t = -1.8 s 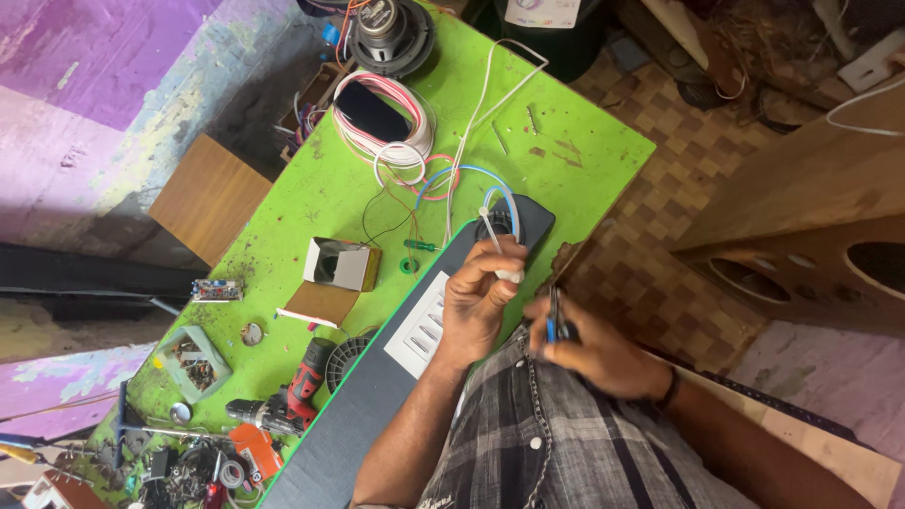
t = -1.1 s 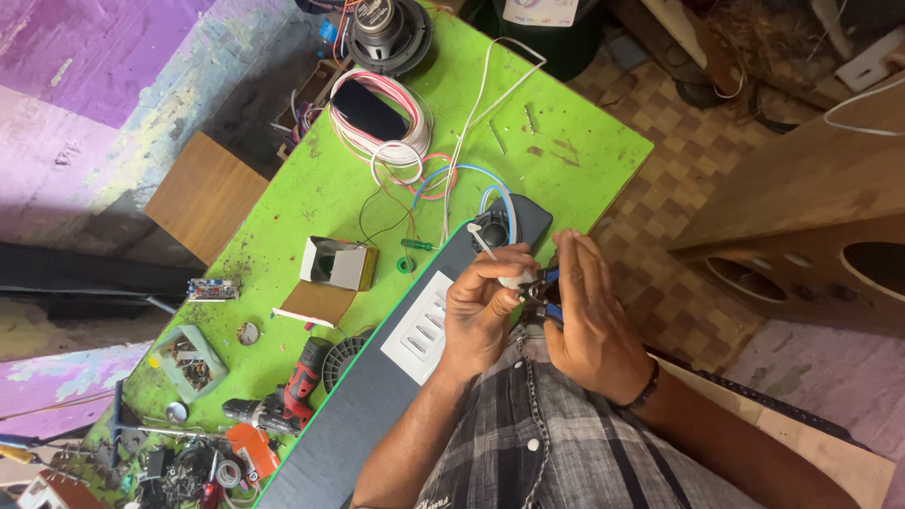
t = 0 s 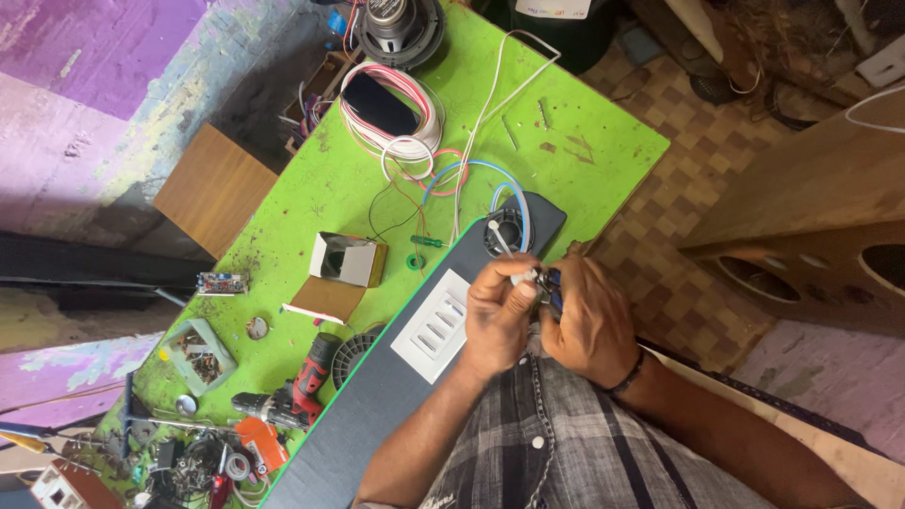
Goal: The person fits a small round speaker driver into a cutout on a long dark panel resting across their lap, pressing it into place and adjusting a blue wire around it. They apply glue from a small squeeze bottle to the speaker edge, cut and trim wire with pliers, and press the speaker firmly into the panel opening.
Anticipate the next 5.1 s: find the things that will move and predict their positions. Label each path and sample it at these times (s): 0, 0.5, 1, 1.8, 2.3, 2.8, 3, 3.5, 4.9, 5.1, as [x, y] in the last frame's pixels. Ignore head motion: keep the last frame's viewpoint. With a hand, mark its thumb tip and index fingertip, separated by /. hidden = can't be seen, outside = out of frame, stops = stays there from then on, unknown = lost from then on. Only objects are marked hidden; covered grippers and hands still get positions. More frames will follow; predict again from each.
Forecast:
small white glue bottle: [520, 279] [510, 273] [512, 274] [514, 265] [515, 273] [513, 265] [519, 271] [526, 290] [512, 270] [539, 293]
blue-handled cutting pliers: [550, 287] [543, 283] [544, 282] [539, 279] [545, 285] [555, 277] [624, 269] [559, 286] [614, 266] [579, 279]
left hand: [531, 286]/[532, 271] [510, 280]/[511, 267] [517, 283]/[524, 266] [512, 271]/[520, 260] [519, 274]/[528, 264] [497, 266]/[518, 250] [509, 268]/[525, 255] [510, 282]/[536, 275] [523, 272]/[540, 265] [534, 284]/[548, 275]
right hand: [544, 300]/[549, 264] [550, 308]/[566, 226] [555, 306]/[561, 235] [547, 301]/[553, 257] [549, 310]/[545, 278] [563, 304]/[571, 237] [614, 281]/[639, 210] [567, 308]/[571, 236] [597, 284]/[606, 228] [575, 302]/[580, 234]

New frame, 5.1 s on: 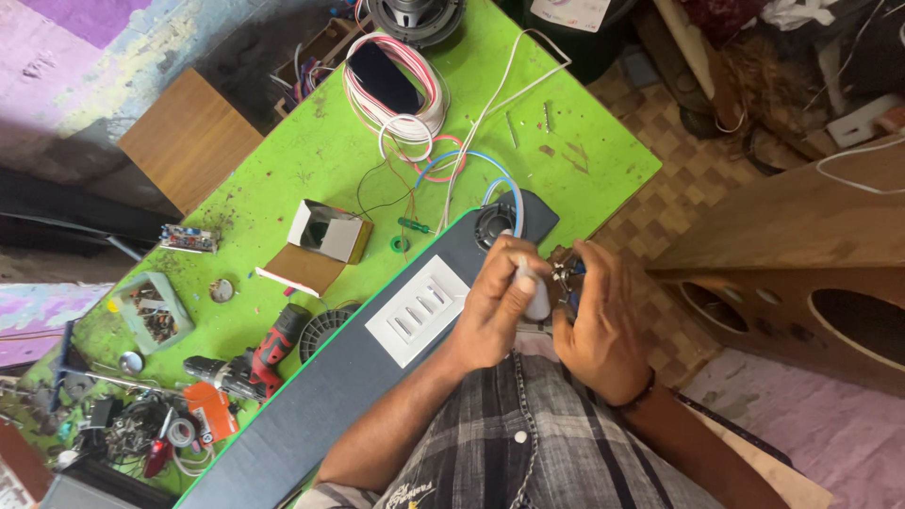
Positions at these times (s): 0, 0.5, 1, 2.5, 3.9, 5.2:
small white glue bottle: [533, 291] [530, 285] [532, 292] [522, 284] [521, 288] [476, 331]
blue-handled cutting pliers: [571, 283] [562, 291] [563, 296] [553, 291] [579, 287] [638, 240]
left hand: [530, 282]/[543, 274] [554, 304]/[557, 266] [554, 310]/[557, 271] [544, 295]/[545, 270] [526, 297]/[544, 276] [472, 316]/[491, 316]
right hand: [563, 306]/[580, 239] [558, 311]/[570, 248] [563, 316]/[568, 253] [546, 307]/[561, 262] [569, 311]/[590, 240] [620, 243]/[637, 197]

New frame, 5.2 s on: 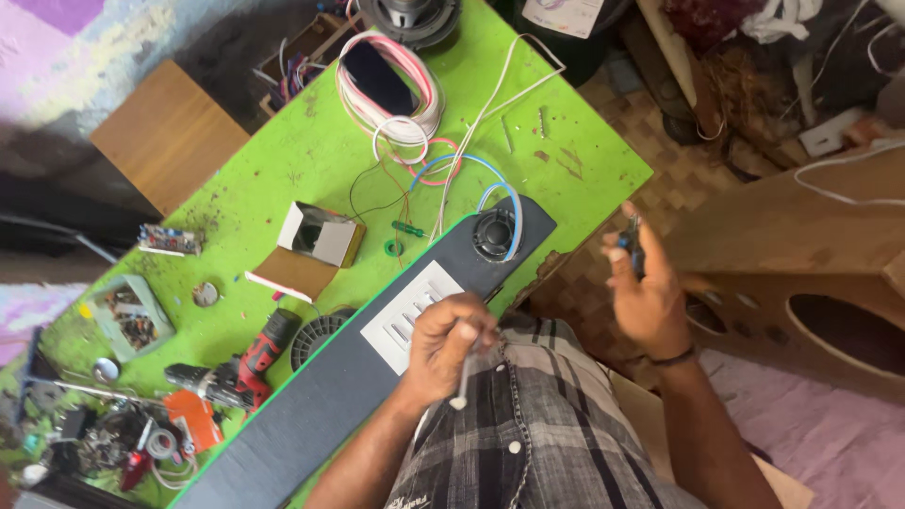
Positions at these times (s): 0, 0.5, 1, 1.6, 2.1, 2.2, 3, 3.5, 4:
small white glue bottle: [477, 336] [351, 401] [411, 411] [312, 411] [292, 457] [301, 436] [509, 346] [511, 330] [538, 321]
blue-handled cutting pliers: [632, 246] hidden hidden hidden hidden hidden [560, 169] stops
red-handled screwdriver: [277, 296] [277, 296] [277, 296] [277, 296] [338, 291] [353, 290] [553, 274] [547, 263] [579, 284]
left hand: [474, 322]/[491, 322] [308, 418]/[345, 389] [387, 439]/[411, 391] [299, 405]/[319, 393] [280, 461]/[304, 436] [308, 417]/[316, 419] [544, 343]/[526, 348] [543, 326]/[529, 325] [583, 336]/[546, 327]
right hand: [616, 249]/[632, 205] [566, 163]/[564, 134] [530, 165]/[545, 162] [338, 197]/[323, 189] [252, 295]/[259, 293] [219, 308]/[212, 298] [552, 314]/[532, 236] [545, 311]/[521, 236] [608, 263]/[568, 259]

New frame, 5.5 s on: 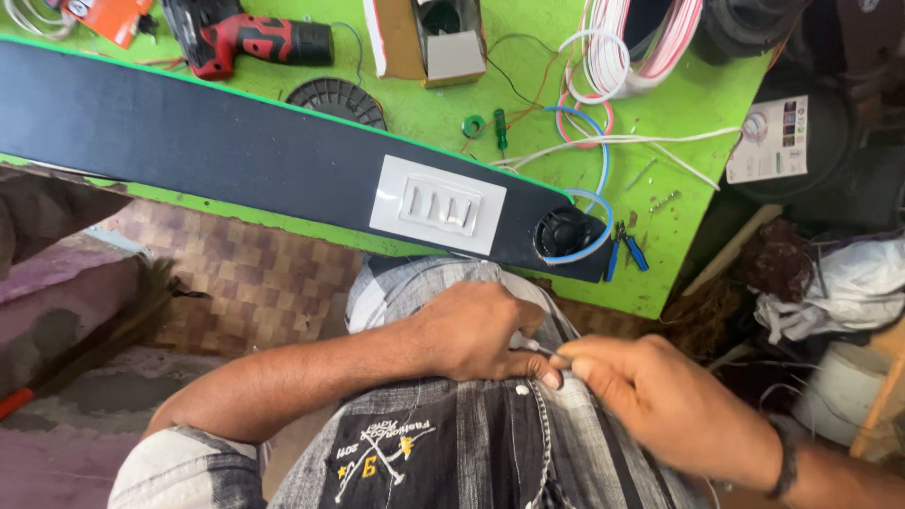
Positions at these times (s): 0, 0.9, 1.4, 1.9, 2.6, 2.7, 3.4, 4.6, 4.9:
small white glue bottle: [525, 342] [503, 286] [495, 279] [541, 284] [661, 310] [634, 293] [565, 290] [565, 287] [569, 283]
red-handled screwdriver: [557, 355] [598, 225] [613, 177] stops
short blue flexible wire: [608, 232] [608, 232] [608, 232] [608, 232] [608, 232] [608, 232] [622, 245] [620, 221] [613, 219]
left hand: [551, 387]/[512, 342] [547, 328]/[508, 291] [539, 315]/[524, 276] [563, 340]/[576, 195] [518, 278]/[521, 253] [533, 275]/[542, 254] [530, 271]/[530, 243] [536, 270]/[531, 228] [531, 278]/[524, 264]
right hand: [580, 377]/[558, 372] [646, 145]/[658, 130] [699, 128]/[694, 133] [545, 293]/[553, 252] [620, 306]/[630, 291] [604, 277]/[620, 273] [563, 288]/[565, 271] [565, 283]/[567, 268] [563, 278]/[565, 266]

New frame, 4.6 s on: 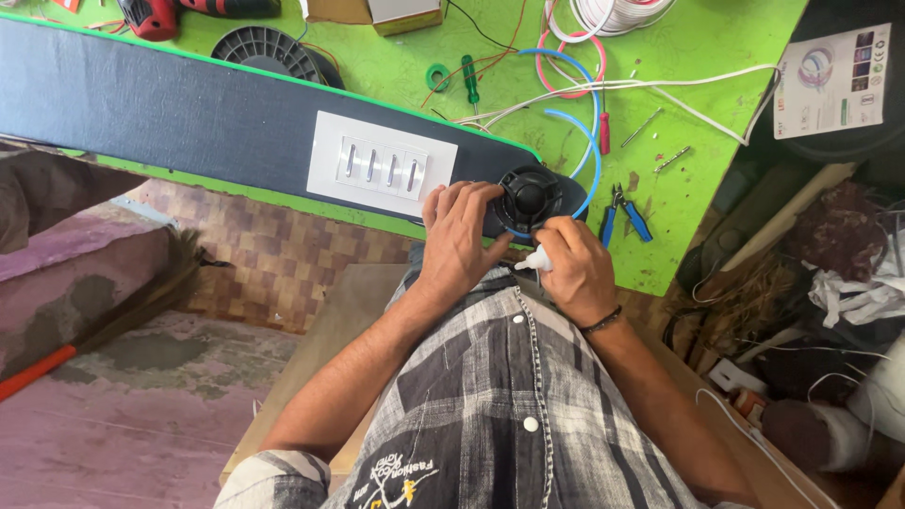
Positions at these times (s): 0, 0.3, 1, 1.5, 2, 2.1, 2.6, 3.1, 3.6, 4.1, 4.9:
small white glue bottle: [539, 259] [544, 254] [539, 255] [596, 242] [571, 232] [577, 226] [565, 221] [557, 225] [556, 224] [560, 227] [595, 217]
left hand: [507, 240]/[497, 191] [507, 248]/[501, 233] [503, 268]/[507, 235] [497, 258]/[507, 242] [516, 246]/[516, 248] stops
right hand: [541, 254]/[540, 237] [539, 249]/[539, 234] [539, 253]/[538, 234] [568, 250]/[585, 223] [568, 250]/[573, 210] [563, 241]/[577, 207] [557, 235]/[559, 206] [549, 237]/[549, 209] [549, 237]/[546, 211] [551, 237]/[551, 211] [584, 223]/[593, 201]

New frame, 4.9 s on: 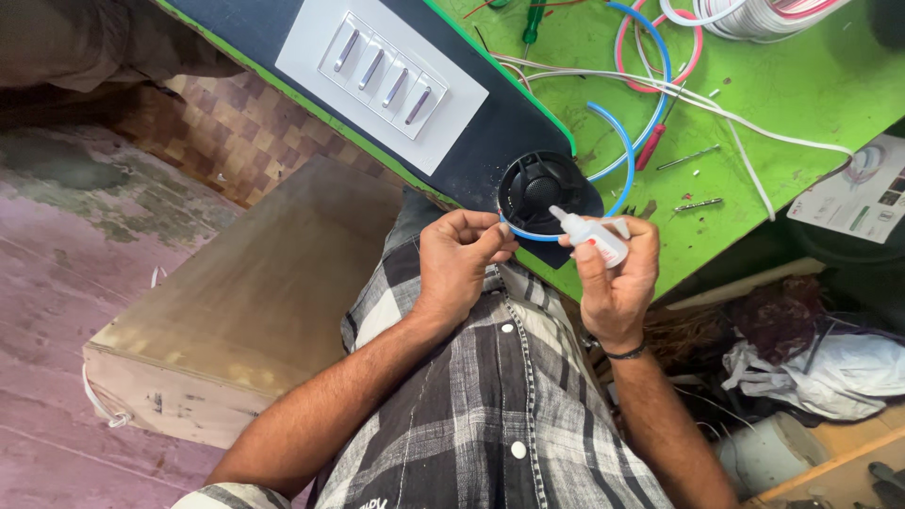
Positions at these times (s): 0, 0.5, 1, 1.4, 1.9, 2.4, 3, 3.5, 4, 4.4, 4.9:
small white glue bottle: [595, 239] [541, 242] [539, 241] [578, 246] [549, 227] [551, 215] [553, 223] [571, 267] [567, 252] [571, 252] [689, 190]
short blue flexible wire: [622, 198] [621, 199] [621, 200] [621, 197] [607, 176] [605, 164] [600, 165] [584, 195] [582, 194] [573, 196] [579, 192]
left hand: [502, 223]/[501, 223] [497, 225]/[497, 223] [497, 224]/[500, 224] [498, 223]/[499, 223] [497, 197]/[500, 204] [499, 191]/[499, 184] [497, 202]/[476, 190] [492, 213]/[466, 206] [489, 212]/[466, 204] [484, 215]/[455, 207] [487, 210]/[459, 200]
right hand: [581, 241]/[602, 220] [526, 253]/[541, 221] [528, 252]/[540, 224] [565, 253]/[592, 223] [536, 222]/[550, 201] [540, 211]/[554, 187] [543, 222]/[557, 199] [555, 248]/[588, 235] [547, 236]/[564, 226] [554, 242]/[568, 234] [682, 171]/[716, 168]

